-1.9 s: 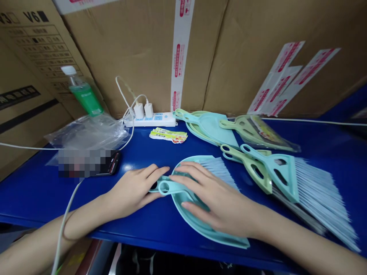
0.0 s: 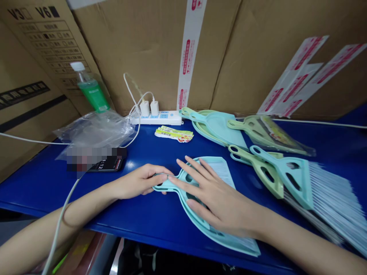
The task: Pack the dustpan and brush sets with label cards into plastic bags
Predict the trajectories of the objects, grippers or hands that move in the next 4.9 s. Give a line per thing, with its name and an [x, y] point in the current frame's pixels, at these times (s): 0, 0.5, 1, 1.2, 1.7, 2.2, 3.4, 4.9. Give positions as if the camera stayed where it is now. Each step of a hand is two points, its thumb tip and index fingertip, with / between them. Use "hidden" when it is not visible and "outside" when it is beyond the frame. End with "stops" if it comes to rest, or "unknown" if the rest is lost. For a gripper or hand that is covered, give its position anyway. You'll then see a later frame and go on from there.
light blue dustpan: [204, 205] [204, 205] [204, 205] [204, 205] [203, 205] [201, 203] [185, 201] [185, 198]
light blue hand brush: [202, 194] [202, 194] [202, 194] [202, 194] [202, 194] [199, 194] [186, 192] [185, 189]
left hand: [172, 177]/[177, 182] [172, 177]/[177, 180] [174, 179]/[177, 180] [174, 179]/[177, 182] [171, 180]/[176, 184] [168, 177]/[173, 180] [145, 172]/[147, 179] [149, 170]/[149, 178]
right hand: [186, 200]/[166, 177] [186, 199]/[166, 176] [187, 199]/[166, 179] [189, 199]/[168, 183] [188, 199]/[168, 184] [190, 194]/[176, 182] [192, 137]/[188, 143] unknown

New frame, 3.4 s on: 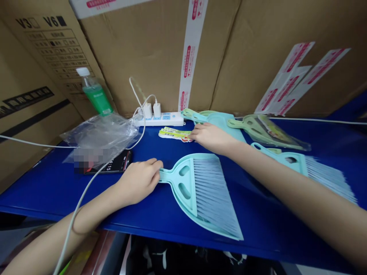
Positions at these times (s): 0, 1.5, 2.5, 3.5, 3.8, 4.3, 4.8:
yellow-green label card: [177, 134] hidden [214, 193] stops

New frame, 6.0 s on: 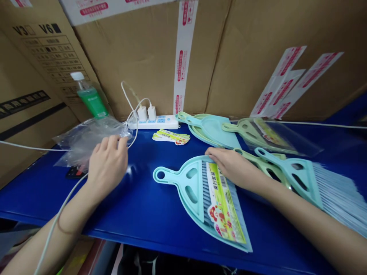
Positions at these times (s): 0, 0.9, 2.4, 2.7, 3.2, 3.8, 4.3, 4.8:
light blue dustpan: [201, 200] [201, 202] [210, 208] [212, 206] [219, 201] [207, 209] [204, 206] [207, 208]
light blue hand brush: [201, 191] [201, 192] [209, 195] [211, 193] [217, 189] [207, 196] stops
yellow-green label card: [221, 203] [221, 203] [238, 213] [240, 207] [245, 202] [236, 213] [231, 208] [235, 211]
clear plastic bag: [95, 139] [89, 143] [148, 176] [149, 174] [148, 173] [156, 168] [160, 184] [167, 196]
left hand: [126, 148]/[129, 145] [114, 150]/[118, 153] [162, 209]/[174, 208] [160, 202]/[172, 203] [156, 201]/[170, 202] [167, 214]/[180, 215] [145, 170]/[151, 172] [139, 168]/[140, 176]
right hand: [211, 155]/[209, 165] [202, 157]/[207, 167] [211, 152]/[222, 166] [215, 151]/[226, 163] [223, 151]/[232, 163] [215, 155]/[223, 168] stops

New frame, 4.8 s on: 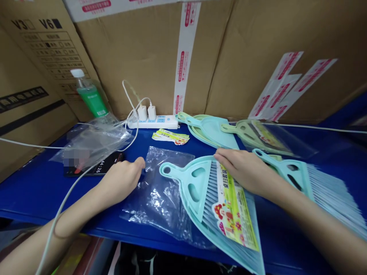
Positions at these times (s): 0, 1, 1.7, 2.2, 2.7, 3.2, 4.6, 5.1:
light blue dustpan: [205, 206] [197, 211] [193, 197] [192, 192] [192, 182] [195, 185] [178, 185] [175, 183]
light blue hand brush: [205, 193] [197, 199] [192, 188] [190, 184] [190, 173] [193, 176] [178, 176] [176, 176]
yellow-green label card: [233, 209] [227, 220] [211, 192] [209, 188] [209, 173] [212, 178] [198, 179] [196, 179]
clear plastic bag: [166, 195] [165, 204] [163, 192] [164, 190] [167, 184] [171, 186] [184, 188] [185, 188]
left hand: [139, 167]/[139, 174] [163, 171]/[153, 180] [158, 166]/[149, 176] [155, 165]/[148, 174] [154, 162]/[147, 171] [157, 165]/[149, 174] [144, 158]/[144, 164] [142, 157]/[143, 162]
right hand: [215, 155]/[222, 166] [206, 161]/[209, 172] [201, 163]/[197, 158] [210, 145]/[201, 149] unknown

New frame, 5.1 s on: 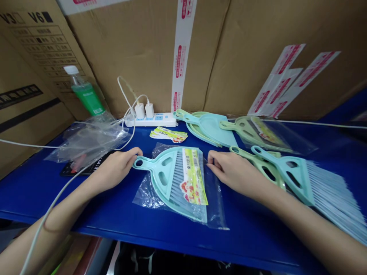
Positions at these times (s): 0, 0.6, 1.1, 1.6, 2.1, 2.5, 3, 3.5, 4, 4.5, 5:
light blue dustpan: [172, 182] [170, 182] [171, 184] [169, 183] [170, 181] [171, 181] [170, 183] [172, 182] [174, 181] [184, 169] [183, 169]
light blue hand brush: [173, 174] [170, 175] [171, 175] [170, 174] [171, 172] [171, 172] [172, 173] [172, 171] [173, 171] [182, 162] [183, 161]
yellow-green label card: [193, 177] [190, 178] [191, 180] [190, 179] [190, 179] [190, 179] [190, 182] [189, 186] [188, 189] [191, 182] [188, 182]
clear plastic bag: [182, 186] [183, 189] [183, 190] [182, 191] [181, 190] [182, 190] [182, 192] [183, 198] [186, 200] [189, 187] [184, 186]
left hand: [138, 156]/[139, 161] [135, 153]/[137, 156] [138, 153]/[141, 155] [135, 150]/[139, 151] [151, 167]/[156, 162] [157, 179]/[160, 172] [155, 177]/[162, 168] [152, 170]/[159, 165] [159, 218]/[162, 206] [150, 172]/[156, 177] [166, 200]/[171, 183]
right hand: [209, 163]/[212, 170] [213, 159]/[206, 156] [211, 157]/[204, 158] [213, 156]/[205, 155] [213, 157]/[205, 158] [211, 161]/[207, 158] [217, 158]/[210, 159] [223, 169]/[211, 162] [208, 159]/[203, 163] [218, 173]/[215, 170] [210, 190]/[218, 186]

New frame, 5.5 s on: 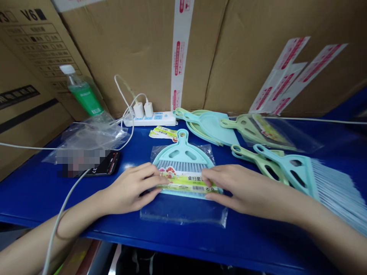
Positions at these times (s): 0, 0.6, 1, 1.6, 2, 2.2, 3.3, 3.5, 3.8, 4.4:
clear plastic bag: [184, 187] [183, 187] [183, 187] [183, 187] [183, 187] [184, 188] [184, 186] [184, 185] [184, 179] [185, 179]
left hand: [159, 186]/[170, 184] [156, 187]/[165, 191] [156, 188]/[162, 191] [156, 190]/[158, 196] [157, 191]/[156, 198] [159, 191]/[157, 197] [148, 207]/[155, 204] [155, 198]/[154, 203] [156, 184]/[153, 192] [159, 191]/[157, 190]
right hand: [206, 194]/[211, 193] [211, 194]/[212, 202] [209, 193]/[211, 201] [218, 201]/[207, 202] [220, 197]/[215, 204] [219, 196]/[221, 208] [213, 194]/[213, 192] [214, 195]/[213, 193] [213, 195]/[213, 194] [216, 194]/[217, 201]

